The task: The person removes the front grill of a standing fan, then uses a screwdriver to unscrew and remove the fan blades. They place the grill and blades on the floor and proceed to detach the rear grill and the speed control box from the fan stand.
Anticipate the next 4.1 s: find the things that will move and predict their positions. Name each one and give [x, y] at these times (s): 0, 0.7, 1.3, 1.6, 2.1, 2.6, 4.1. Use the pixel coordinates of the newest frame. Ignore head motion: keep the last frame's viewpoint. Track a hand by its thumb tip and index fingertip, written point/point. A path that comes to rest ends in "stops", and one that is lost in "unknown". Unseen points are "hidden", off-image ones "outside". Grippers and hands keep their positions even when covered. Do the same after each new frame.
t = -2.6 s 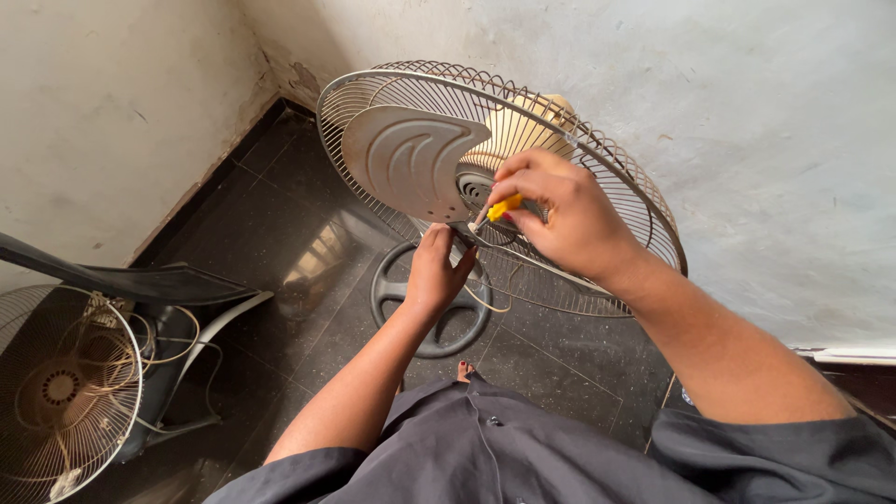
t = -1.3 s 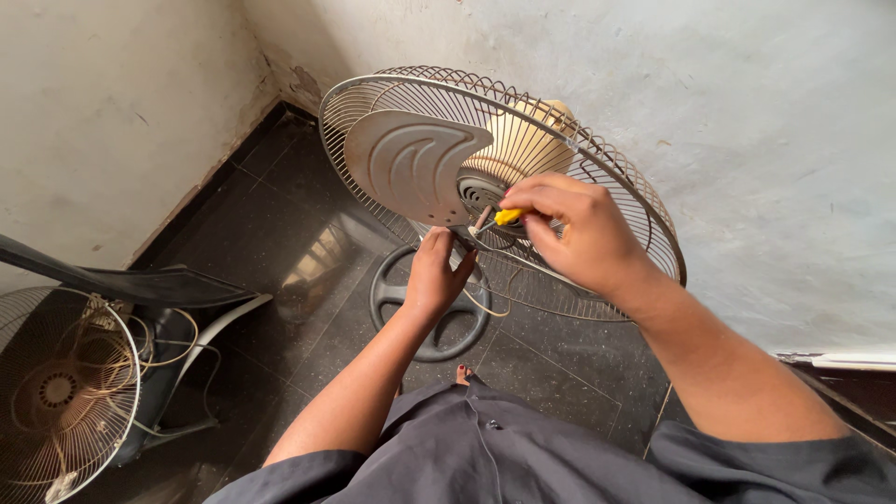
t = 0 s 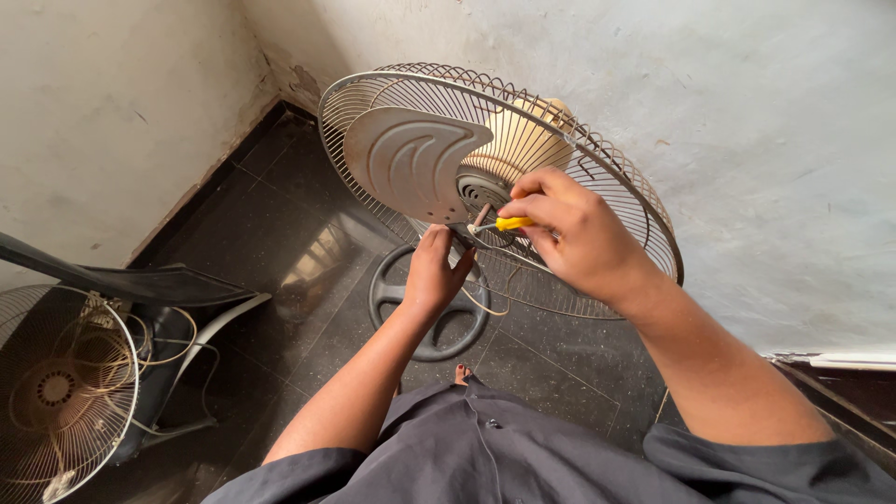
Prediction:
yellow-handled screwdriver: [504, 224] [504, 218] [512, 221] [514, 221] [519, 214] [526, 244] [482, 221]
right hand: [520, 228]/[503, 213] [529, 212]/[503, 202] [525, 227]/[512, 202] [537, 223]/[516, 210] [543, 214]/[525, 204] [557, 204]/[536, 184] [491, 235]/[484, 227]

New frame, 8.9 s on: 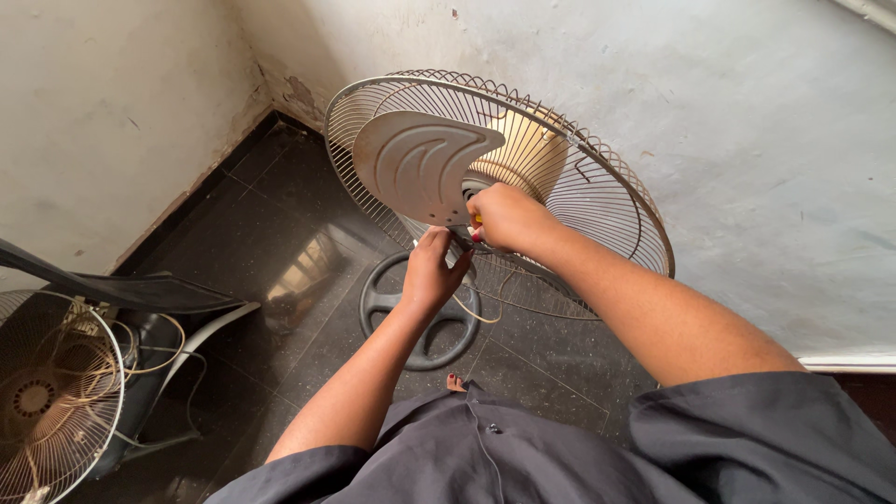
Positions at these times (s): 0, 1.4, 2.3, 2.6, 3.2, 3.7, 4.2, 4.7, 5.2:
yellow-handled screwdriver: [476, 218] [517, 217] [558, 231] [548, 283] [501, 305] [466, 324] [471, 320] [504, 300] [499, 301]
three-blade fan propeller: [451, 230] [446, 231] [426, 245] [391, 263] [323, 292] [305, 313] [297, 316] [329, 303] [324, 307]
small metal screw: [472, 230] [504, 226] [526, 230] [513, 238] hidden hidden hidden [478, 249] [476, 252]
left hand: [469, 254]/[454, 240] [468, 254]/[452, 240] [450, 269]/[434, 240] [414, 287]/[400, 257] [349, 311]/[340, 279] [322, 327]/[321, 296] [321, 330]/[321, 302] [352, 316]/[352, 288] [347, 322]/[350, 291]
right hand: [477, 237]/[479, 227] [513, 227]/[515, 221] [535, 237]/[535, 236] [524, 239]/[515, 239] [481, 258]/[468, 263] [444, 278]/[432, 284] [445, 277]/[435, 281] [486, 250]/[483, 251] [487, 256]/[485, 261]

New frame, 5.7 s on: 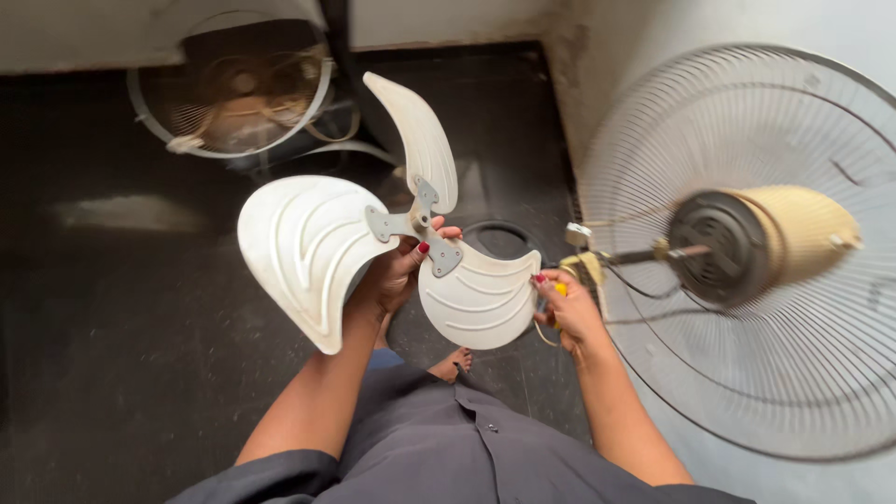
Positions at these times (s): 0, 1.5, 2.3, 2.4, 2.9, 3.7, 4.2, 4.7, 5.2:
yellow-handled screwdriver: [556, 297] [348, 135] [327, 119] [328, 120] [314, 121] [221, 187] [295, 248] [370, 265] [352, 286]
three-blade fan propeller: [419, 220] [254, 133] [264, 119] [265, 121] [253, 115] [253, 108] stops
small metal screw: hidden hidden hidden hidden hidden [228, 145] [308, 202] [352, 241] [389, 260]
left hand: [428, 244]/[442, 220] [131, 164]/[145, 167] [165, 140]/[169, 150] [167, 140]/[170, 150] [170, 140]/[168, 149] [217, 139]/[227, 137] [295, 197]/[302, 194] [339, 240]/[345, 230] [338, 278]/[353, 286]
right hand: [538, 281]/[536, 275] [329, 131]/[329, 133] [312, 117]/[319, 119] [314, 119]/[321, 120] [302, 117]/[305, 114] [236, 154]/[230, 159] [315, 210]/[306, 215] [356, 247]/[351, 249] [390, 268]/[388, 260]

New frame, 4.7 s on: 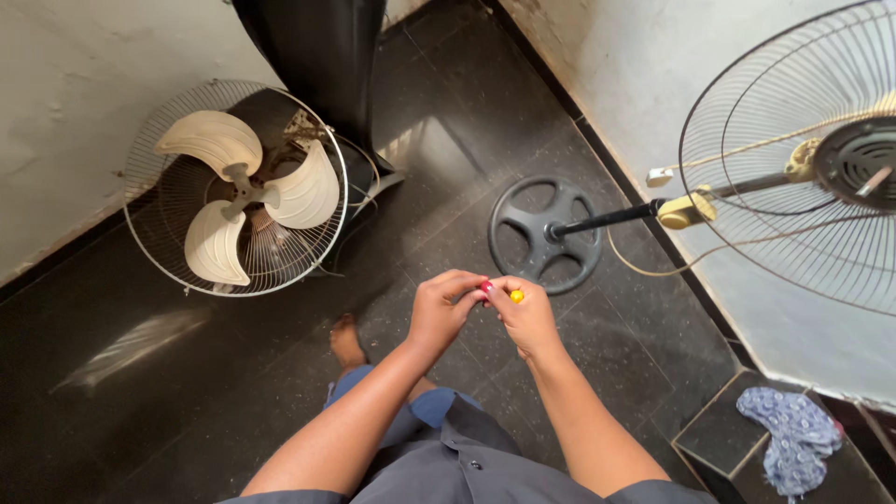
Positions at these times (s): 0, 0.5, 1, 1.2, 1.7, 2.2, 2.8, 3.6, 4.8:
yellow-handled screwdriver: [515, 298] [506, 327] [522, 327] [590, 349] [752, 398] [890, 439] outside [798, 440] [801, 444]
small metal screw: [489, 286] [529, 281] [595, 368] [630, 409] [795, 481] outside outside [792, 502] hidden
left hand: [482, 293]/[483, 280] [488, 326]/[502, 324] [520, 325]/[520, 346] [584, 344]/[590, 366] [738, 375]/[755, 418] [880, 414]/outside [895, 464]/outside [793, 426]/[801, 451] [792, 424]/[805, 453]
right hand: [491, 287]/[484, 292] [537, 290]/[527, 283] [605, 375]/[598, 365] [640, 415]/[642, 392] [819, 492]/[809, 456] outside outside [784, 499]/[801, 500] outside/[804, 501]

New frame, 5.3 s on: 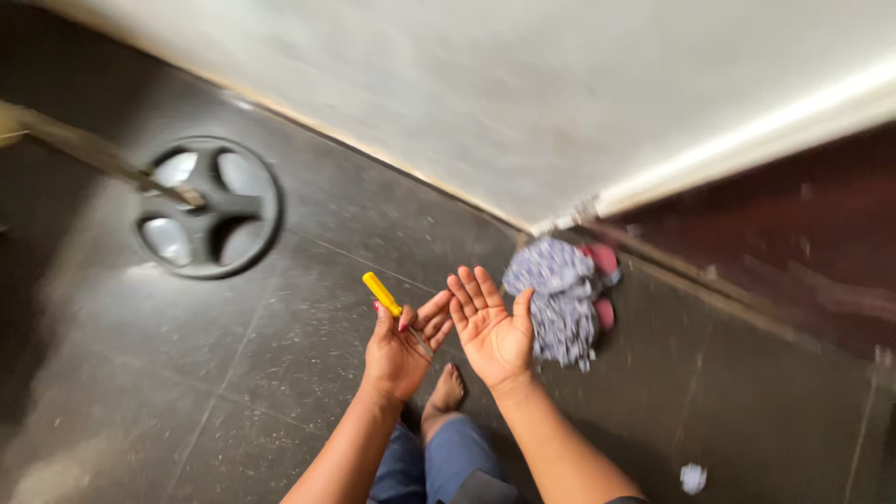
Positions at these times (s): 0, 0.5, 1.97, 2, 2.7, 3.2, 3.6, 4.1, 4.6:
yellow-handled screwdriver: [398, 312] [197, 358] outside outside outside outside outside outside outside
standing fan with rear wire grill: [17, 126] [17, 126] [17, 126] [17, 126] outside outside outside outside outside
left hand: [376, 299]/[405, 325] [168, 351]/[208, 374] outside outside outside outside outside outside outside
right hand: [530, 285]/[479, 268] [342, 265]/[268, 278] outside outside outside outside outside outside outside

